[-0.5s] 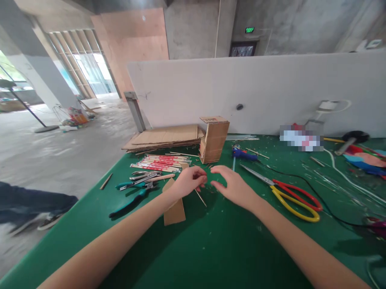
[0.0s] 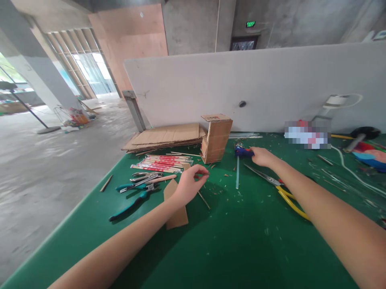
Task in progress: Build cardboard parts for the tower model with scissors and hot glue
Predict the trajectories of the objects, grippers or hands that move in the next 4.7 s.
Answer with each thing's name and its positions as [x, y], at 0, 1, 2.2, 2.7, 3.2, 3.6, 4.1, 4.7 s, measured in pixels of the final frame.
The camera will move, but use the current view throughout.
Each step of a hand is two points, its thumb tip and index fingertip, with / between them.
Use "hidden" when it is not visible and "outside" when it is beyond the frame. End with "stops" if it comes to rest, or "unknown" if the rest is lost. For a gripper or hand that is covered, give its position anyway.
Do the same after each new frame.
small cardboard disc: hidden hidden hidden [190, 179] [194, 178] [197, 178] [200, 178] [193, 170]
thin wooden stick: [204, 201] [204, 201] [204, 192] [198, 185] [200, 185] [202, 184] [203, 182] [194, 168]
blue hot glue gun: [243, 152] [242, 182] [240, 179] [240, 179] [240, 179] [240, 179] [240, 179] [237, 176]
flat cardboard strip: [177, 212] [177, 212] [177, 212] [177, 212] [177, 212] [180, 223] [180, 220] [180, 220]
left hand: [207, 176]/[208, 174] [199, 175]/[201, 174] [195, 187]/[197, 188] [192, 182]/[195, 178] [192, 182]/[196, 179] [197, 183]/[200, 177] [203, 189]/[197, 170] [193, 175]/[192, 178]
right hand: [253, 158]/[247, 152] [241, 191]/[239, 180] [212, 192]/[213, 193] [208, 192]/[208, 194] [207, 191]/[206, 194] [206, 183]/[204, 191] [205, 185]/[204, 188] [240, 179]/[242, 173]

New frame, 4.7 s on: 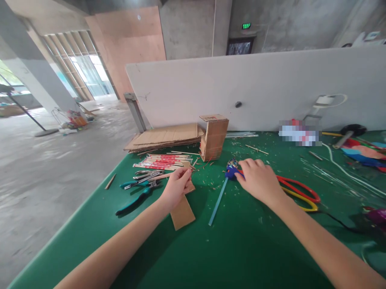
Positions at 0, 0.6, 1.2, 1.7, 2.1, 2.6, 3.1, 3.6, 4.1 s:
small cardboard disc: [192, 167] [198, 172] [199, 164] [205, 167] [206, 167] [202, 166] [201, 166] [205, 168] [206, 169]
thin wooden stick: [194, 165] [198, 171] [199, 164] [205, 167] [206, 166] [201, 165] [200, 165] [206, 168] [206, 168]
blue hot glue gun: [233, 171] [233, 168] [226, 191] [218, 193] [218, 193] [245, 172] [235, 179] [225, 191] [224, 190]
left hand: [193, 171]/[192, 174] [190, 175]/[191, 176] [194, 168]/[196, 166] [198, 171]/[199, 170] [198, 172]/[200, 170] [196, 170]/[197, 168] [195, 169]/[195, 169] [199, 172]/[199, 172] [199, 173]/[199, 174]
right hand: [237, 174]/[239, 169] [245, 175]/[237, 162] [245, 190]/[232, 185] [230, 198]/[222, 188] [230, 199]/[224, 192] [232, 181]/[236, 179] [227, 184]/[228, 184] [221, 197]/[224, 197] [221, 197]/[227, 198]

